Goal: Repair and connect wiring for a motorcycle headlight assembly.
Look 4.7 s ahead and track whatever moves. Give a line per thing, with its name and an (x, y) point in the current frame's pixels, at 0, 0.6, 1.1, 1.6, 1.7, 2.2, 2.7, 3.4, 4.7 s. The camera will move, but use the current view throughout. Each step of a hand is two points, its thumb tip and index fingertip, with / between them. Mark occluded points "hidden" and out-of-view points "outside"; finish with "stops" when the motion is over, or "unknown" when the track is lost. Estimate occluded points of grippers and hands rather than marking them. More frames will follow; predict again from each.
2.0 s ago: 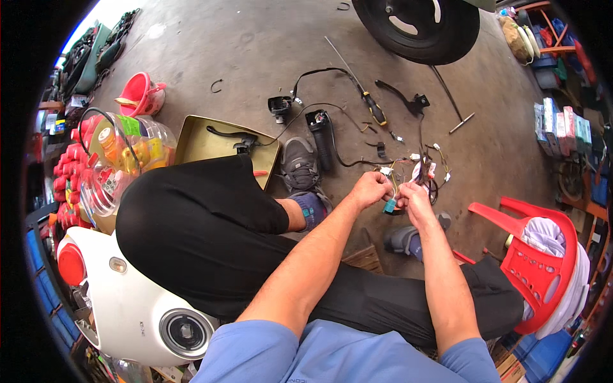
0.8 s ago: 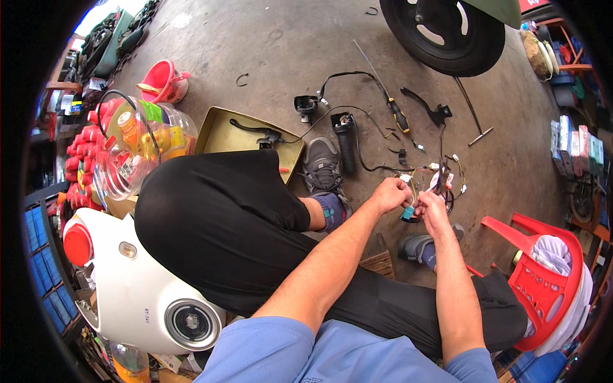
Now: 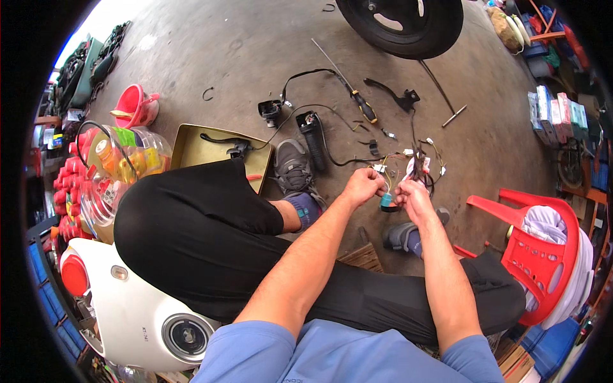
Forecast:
right hand: (402, 183)/(401, 186) (406, 178)/(405, 180) (407, 175)/(405, 177) (407, 175)/(405, 176) (407, 175)/(405, 176) (407, 175)/(405, 177) (406, 176)/(405, 178) (406, 175)/(405, 177) (396, 174)/(397, 170)

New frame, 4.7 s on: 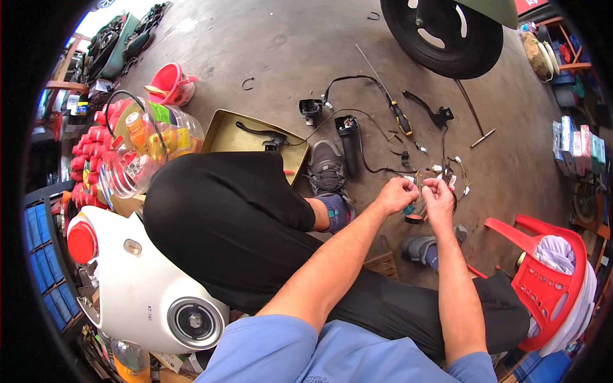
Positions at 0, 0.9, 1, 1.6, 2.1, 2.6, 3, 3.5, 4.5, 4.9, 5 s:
left hand: (418, 194)/(414, 194) (419, 193)/(414, 193) (419, 193)/(414, 193) (417, 195)/(414, 194) (418, 195)/(412, 195) (411, 196)/(409, 197) (408, 198)/(407, 199) stops
right hand: (426, 188)/(427, 184) (422, 190)/(421, 189) (422, 190)/(420, 189) (426, 189)/(425, 189) (432, 190)/(430, 190) (428, 194)/(426, 196) (426, 199)/(423, 202) stops

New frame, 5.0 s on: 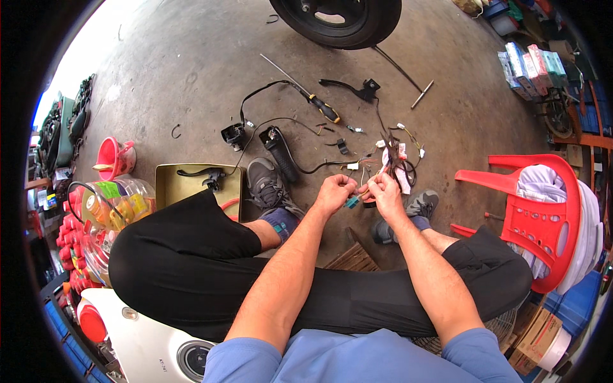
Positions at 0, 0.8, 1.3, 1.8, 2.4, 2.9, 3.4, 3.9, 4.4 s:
left hand: (354, 186)/(355, 186) (358, 184)/(357, 183) (359, 182)/(358, 182) (360, 183)/(358, 182) (354, 158)/(349, 156) (363, 159)/(360, 158) (355, 157)/(354, 159) stops

